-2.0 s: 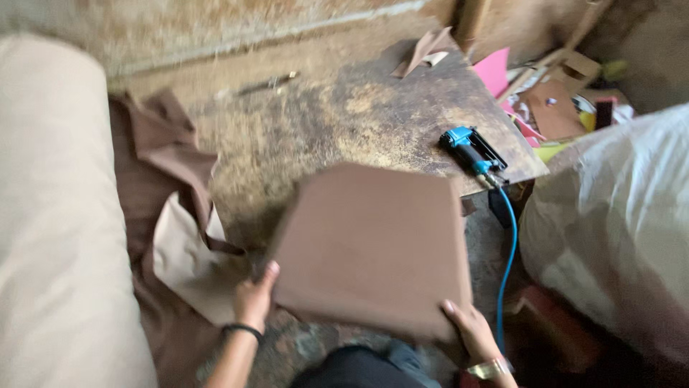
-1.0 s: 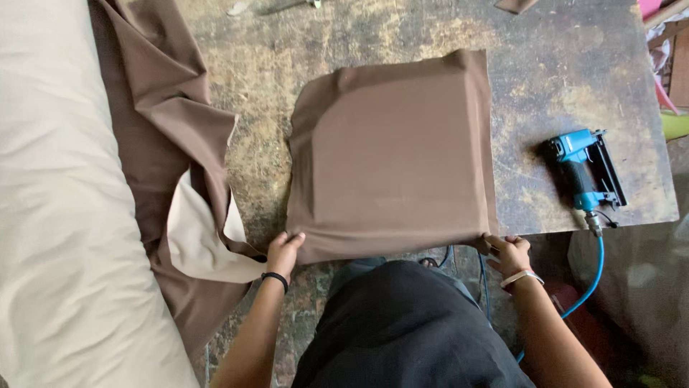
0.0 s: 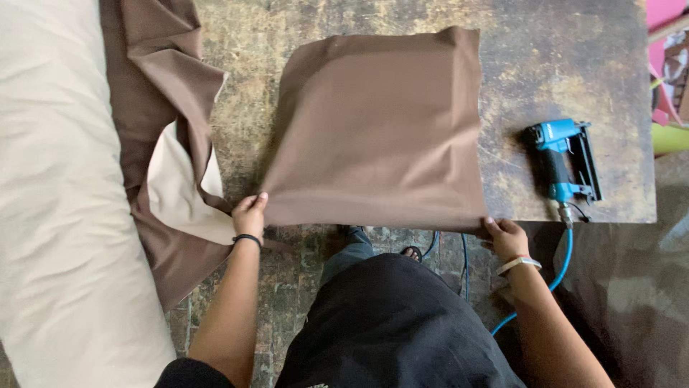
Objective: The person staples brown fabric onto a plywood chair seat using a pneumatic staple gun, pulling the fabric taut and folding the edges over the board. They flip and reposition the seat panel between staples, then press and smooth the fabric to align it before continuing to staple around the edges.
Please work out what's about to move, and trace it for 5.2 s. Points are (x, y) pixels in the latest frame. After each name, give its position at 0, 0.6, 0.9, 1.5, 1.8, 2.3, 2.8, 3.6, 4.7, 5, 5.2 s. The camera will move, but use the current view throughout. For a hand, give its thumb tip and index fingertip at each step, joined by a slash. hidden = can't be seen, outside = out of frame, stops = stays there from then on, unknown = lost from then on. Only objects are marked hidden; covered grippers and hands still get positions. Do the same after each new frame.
brown fabric seat cover: (377, 135) (376, 138) (378, 130) (375, 136) (375, 133) (380, 134) (377, 139) (369, 191) (429, 68) stops
padded plywood seat panel: (377, 138) (377, 138) (377, 138) (377, 138) (377, 138) (377, 138) (376, 142) (361, 77) (346, 84) stops
left hand: (266, 187)/(266, 193) (272, 182)/(264, 185) (289, 120)/(277, 118) (295, 104)/(287, 90) (411, 114)/(406, 85) (312, 134)/(289, 122) (307, 148)/(283, 141) (265, 74)/(266, 77) (394, 150)/(400, 135) (426, 156)/(441, 144) (424, 158)/(428, 153)
right hand: (483, 209)/(481, 215) (464, 210)/(478, 195) (378, 176)/(387, 143) (390, 136)/(407, 105) (414, 100)/(430, 71) (413, 99)/(428, 69) (428, 148)/(465, 136) (463, 76)/(457, 77) (444, 174)/(465, 166) (438, 160)/(455, 161) (432, 173)/(437, 177)

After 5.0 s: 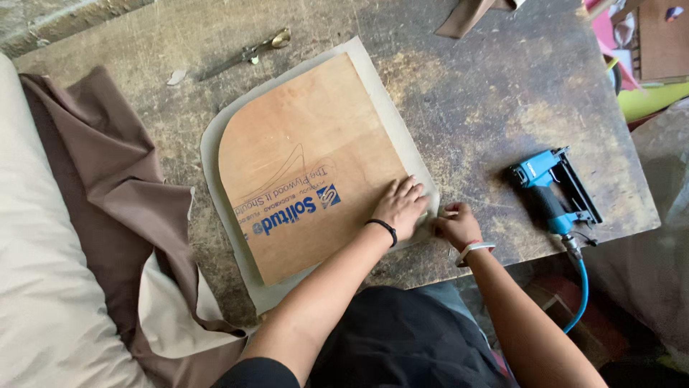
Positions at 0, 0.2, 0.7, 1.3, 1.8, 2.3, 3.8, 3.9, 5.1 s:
brown fabric seat cover: (392, 121) (392, 121) (387, 129) (385, 156) (378, 166) (377, 176) (390, 154) stops
padded plywood seat panel: (314, 167) (314, 166) (306, 172) (293, 182) (289, 189) stops
left hand: (416, 211)/(427, 195) (415, 214)/(417, 208) (403, 226)/(411, 218) (385, 260)/(387, 256) (371, 203)/(373, 192) (368, 131)/(348, 101) (411, 203)/(406, 176) (413, 209)/(408, 180) (412, 209)/(389, 167)
right hand: (429, 214)/(446, 207) (427, 227)/(432, 227) (419, 232)/(429, 237) (410, 195)/(403, 189) (370, 96)/(379, 80) (403, 94)/(404, 85) (429, 210)/(435, 214) (435, 208)/(440, 216) (393, 197)/(406, 204)

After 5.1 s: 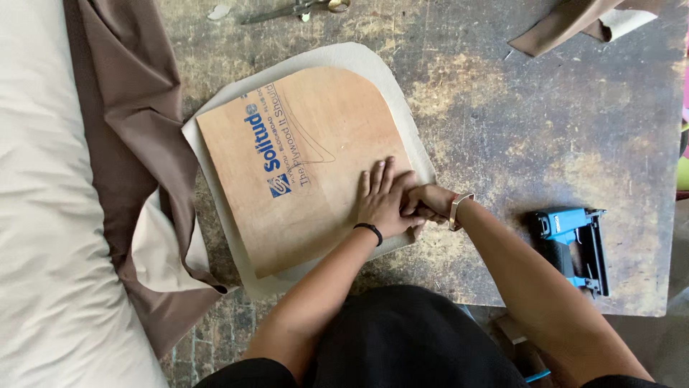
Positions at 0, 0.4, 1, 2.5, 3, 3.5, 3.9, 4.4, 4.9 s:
brown fabric seat cover: (420, 162) (419, 209) (421, 195) (433, 200) (441, 193) (435, 193) (429, 198) (433, 201) (493, 156)
padded plywood seat panel: (305, 167) (301, 169) (301, 171) (348, 147) (345, 151) (345, 139) (346, 137) (352, 141) (393, 150)
blue pneumatic staple gun: (571, 248) (568, 243) (454, 228) (402, 233) (377, 214) (412, 245) (388, 250) (439, 268) (440, 241)
left hand: (420, 222)/(410, 173) (403, 203)/(406, 189) (402, 203)/(396, 207) (347, 287)/(351, 275) (347, 269)/(348, 268) (350, 230)/(347, 229) (359, 233)/(347, 226) (272, 170)/(266, 170) (346, 274)/(350, 264)
right hand: (404, 204)/(415, 216) (537, 248)/(581, 234) (445, 243)/(464, 243) (384, 254)/(409, 250) (370, 234)/(384, 227) (394, 264)/(410, 253) (376, 271)/(395, 266) (417, 281)/(439, 282) (416, 258)/(436, 244)

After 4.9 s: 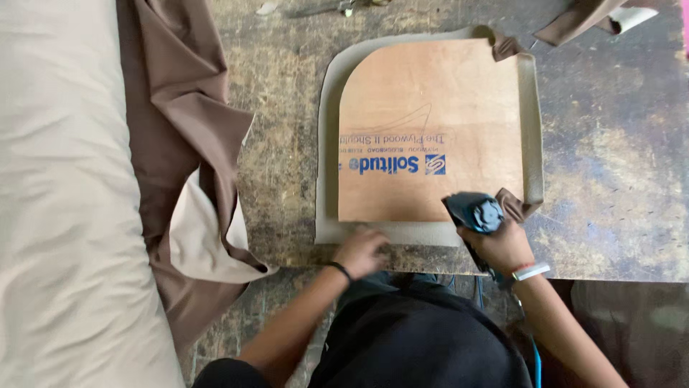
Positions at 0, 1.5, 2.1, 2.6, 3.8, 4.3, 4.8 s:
brown fabric seat cover: (530, 129) (528, 134) (530, 130) (540, 120) (541, 91) stops
padded plywood seat panel: (431, 131) (437, 132) (438, 132) (447, 142) (465, 159) (471, 152) (473, 146)
blue pneumatic staple gun: (477, 219) (398, 177) (376, 215) (468, 234) (437, 162) (429, 148) (423, 130)
left hand: (385, 256)/(388, 246) (366, 200)/(364, 194) (377, 195)/(370, 188) (372, 196)/(360, 192) (353, 132)/(348, 142) (378, 140)/(378, 143) (404, 166)/(387, 148)
right hand: (461, 230)/(477, 218) (396, 196)/(413, 203) (381, 236)/(398, 236) (454, 243)/(471, 249) (429, 183)/(451, 185) (428, 167)/(448, 177) (421, 152)/(444, 152)

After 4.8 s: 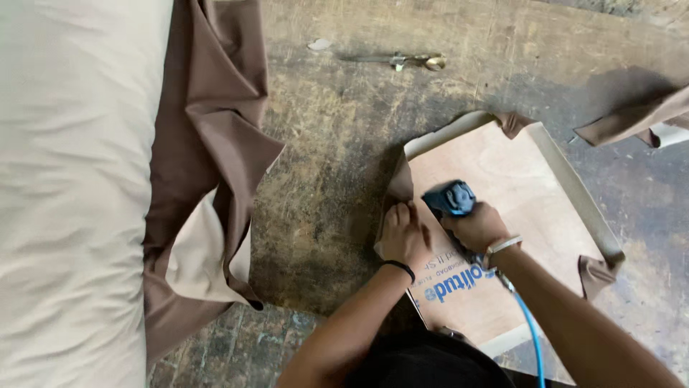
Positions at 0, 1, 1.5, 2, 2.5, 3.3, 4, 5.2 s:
brown fabric seat cover: (576, 189) (568, 181) (553, 187) (547, 108) (493, 245) (469, 234) (441, 214) (471, 243)
padded plywood seat panel: (495, 226) (487, 234) (467, 230) (484, 208) (508, 283) (473, 288) (475, 249) (481, 280)
blue pneumatic staple gun: (452, 205) (605, 273) (649, 316) (649, 325) (649, 325) (649, 325) (649, 325) outside
left hand: (422, 227)/(408, 204) (425, 232)/(422, 204) (451, 219)/(455, 202) (449, 187)/(439, 161) (550, 189)/(533, 171) (626, 155)/(641, 119) (586, 157)/(621, 105) (584, 184)/(644, 130)
right hand: (443, 220)/(464, 223) (583, 277)/(594, 260) (602, 303)/(632, 299) (596, 210)/(613, 204) (636, 213)/(649, 177) (619, 183)/(603, 167) (548, 257)/(552, 250) (664, 264)/(677, 230)

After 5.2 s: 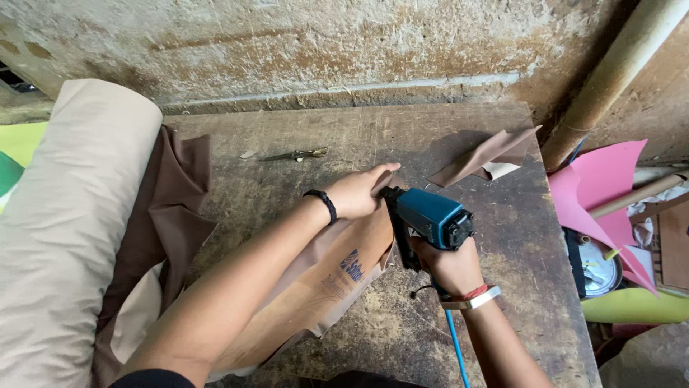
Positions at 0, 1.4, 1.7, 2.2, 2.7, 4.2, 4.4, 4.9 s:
brown fabric seat cover: (307, 257) (303, 191) (308, 225) (318, 211) (326, 203) (355, 197) (387, 202) (385, 203)
padded plywood seat panel: (321, 286) (288, 249) (312, 245) (323, 233) (329, 228) (366, 219) (392, 229) (384, 239)
blue pneumatic staple gun: (428, 224) (434, 314) (434, 314) (434, 314) (434, 314) (434, 314) (434, 314) (439, 304)
left hand: (374, 203)/(398, 163) (278, 225)/(284, 193) (252, 261)/(285, 212) (263, 281)/(257, 244) (274, 277)/(267, 230) (303, 282)/(291, 229) (319, 282)/(310, 230) (326, 279)/(321, 229)
right hand: (415, 242)/(417, 217) (338, 250)/(338, 242) (306, 254)/(299, 258) (269, 281)/(272, 270) (277, 270)/(281, 265) (335, 290)/(333, 289) (355, 291)/(356, 289) (426, 317)/(446, 291)

